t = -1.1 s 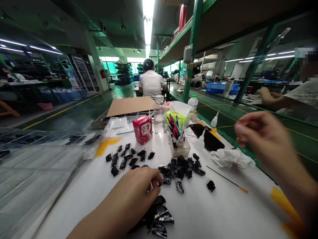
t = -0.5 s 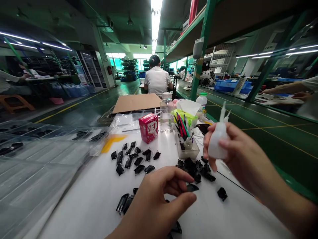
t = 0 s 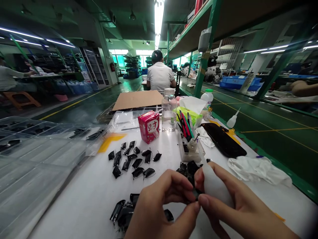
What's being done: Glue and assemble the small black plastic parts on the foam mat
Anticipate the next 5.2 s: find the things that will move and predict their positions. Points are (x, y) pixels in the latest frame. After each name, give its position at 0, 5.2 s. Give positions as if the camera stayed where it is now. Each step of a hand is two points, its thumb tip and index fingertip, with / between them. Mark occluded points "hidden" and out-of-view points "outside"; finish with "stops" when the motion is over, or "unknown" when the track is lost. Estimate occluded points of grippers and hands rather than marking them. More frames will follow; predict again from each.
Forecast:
small black plastic part: (196, 194) (202, 208)
left hand: (199, 200)/(193, 196) (211, 217)/(208, 210)

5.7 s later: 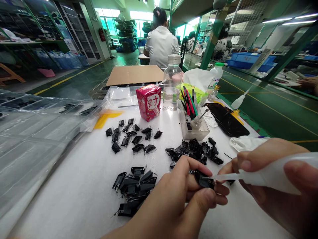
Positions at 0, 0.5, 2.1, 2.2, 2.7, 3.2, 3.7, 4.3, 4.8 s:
white glue squeeze bottle: hidden (285, 175) (240, 118) (229, 123) (220, 131) stops
small black plastic part: (205, 181) (203, 179) (188, 164) (187, 160) (174, 143) (170, 144) (167, 139) stops
left hand: (214, 187)/(211, 183) (214, 185)/(211, 181) (196, 167)/(194, 164) (191, 162)/(192, 160) (180, 145)/(179, 146) (180, 144)/(177, 147) (178, 140)/(176, 142) stops

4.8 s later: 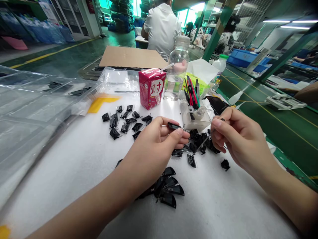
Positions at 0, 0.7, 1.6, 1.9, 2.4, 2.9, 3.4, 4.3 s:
black plastic part with silver trim: (191, 161) (191, 161) (191, 161) (193, 160) (195, 163) (196, 166) (196, 168) (197, 164)
thin dark metal tool: (205, 141) (210, 137) hidden hidden hidden hidden hidden hidden
right hand: (211, 120)/(221, 129) (222, 113)/(233, 123) (203, 157)/(192, 162) (204, 155)/(188, 159) (206, 167)/(191, 161) (204, 170)/(193, 165) (205, 169)/(191, 166) (202, 163)/(198, 168)

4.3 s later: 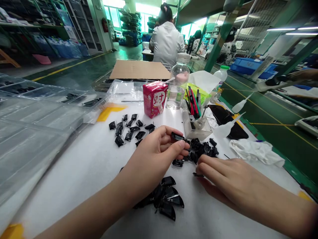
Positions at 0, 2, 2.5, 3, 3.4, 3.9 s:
small black plastic part: (178, 137) (209, 158) (210, 162) (213, 168) (215, 171) hidden
black plastic part with silver trim: (198, 175) (223, 180) (224, 179) (226, 180) stops
left hand: (187, 139)/(184, 138) (203, 170)/(213, 158) (205, 173)/(218, 162) (210, 179)/(219, 170) (203, 181)/(221, 175) (216, 198)/(243, 175)
right hand: (204, 174)/(199, 179) (249, 221)/(224, 184) (252, 220)/(226, 183) (248, 219)/(224, 182) (243, 222)/(223, 182) (242, 192)/(226, 180)

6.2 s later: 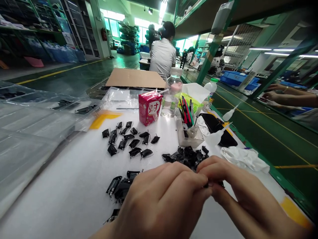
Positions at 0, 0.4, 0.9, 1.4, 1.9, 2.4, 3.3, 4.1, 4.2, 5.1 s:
small black plastic part: hidden (200, 177) (197, 180) (197, 196) (196, 192) (188, 171) (192, 172) (201, 184) (201, 182) (197, 175)
black plastic part with silver trim: (211, 184) (202, 178) (201, 190) (202, 200) (201, 196) (192, 176) (195, 175) (205, 184) (205, 182) (199, 176)
left hand: (205, 190)/(206, 190) (196, 182)/(203, 184) (206, 184)/(207, 193) (206, 192)/(202, 202) (198, 183)/(198, 193) (186, 166)/(193, 173) (198, 181)/(197, 178) (199, 183)/(207, 189) (199, 182)/(206, 187) (201, 182)/(202, 185)
right hand: (207, 184)/(201, 186) (202, 181)/(200, 188) (206, 201)/(198, 190) (208, 203)/(197, 201) (206, 198)/(198, 194) (224, 164)/(226, 172) unknown

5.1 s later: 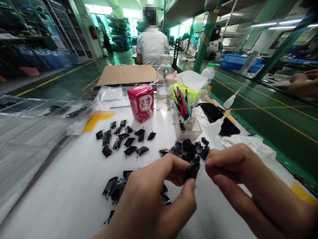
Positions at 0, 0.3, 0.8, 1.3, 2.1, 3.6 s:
small black plastic part: (192, 171) (190, 171) (191, 172) (190, 173) (196, 174) (196, 181)
black plastic part with silver trim: (194, 173) (191, 173) (192, 174) (190, 175) (199, 181) (199, 189)
thin dark metal tool: hidden hidden hidden hidden (211, 168) (215, 174)
left hand: (196, 179)/(197, 182) (192, 178)/(195, 181) (194, 181)/(195, 184) (186, 183)/(193, 184) (207, 187)/(201, 181) (202, 182)/(199, 184)
right hand: (211, 174)/(207, 170) (209, 173)/(195, 173) (205, 175)/(197, 175) (201, 174)/(190, 168) (201, 171)/(197, 173) (207, 175)/(198, 178)

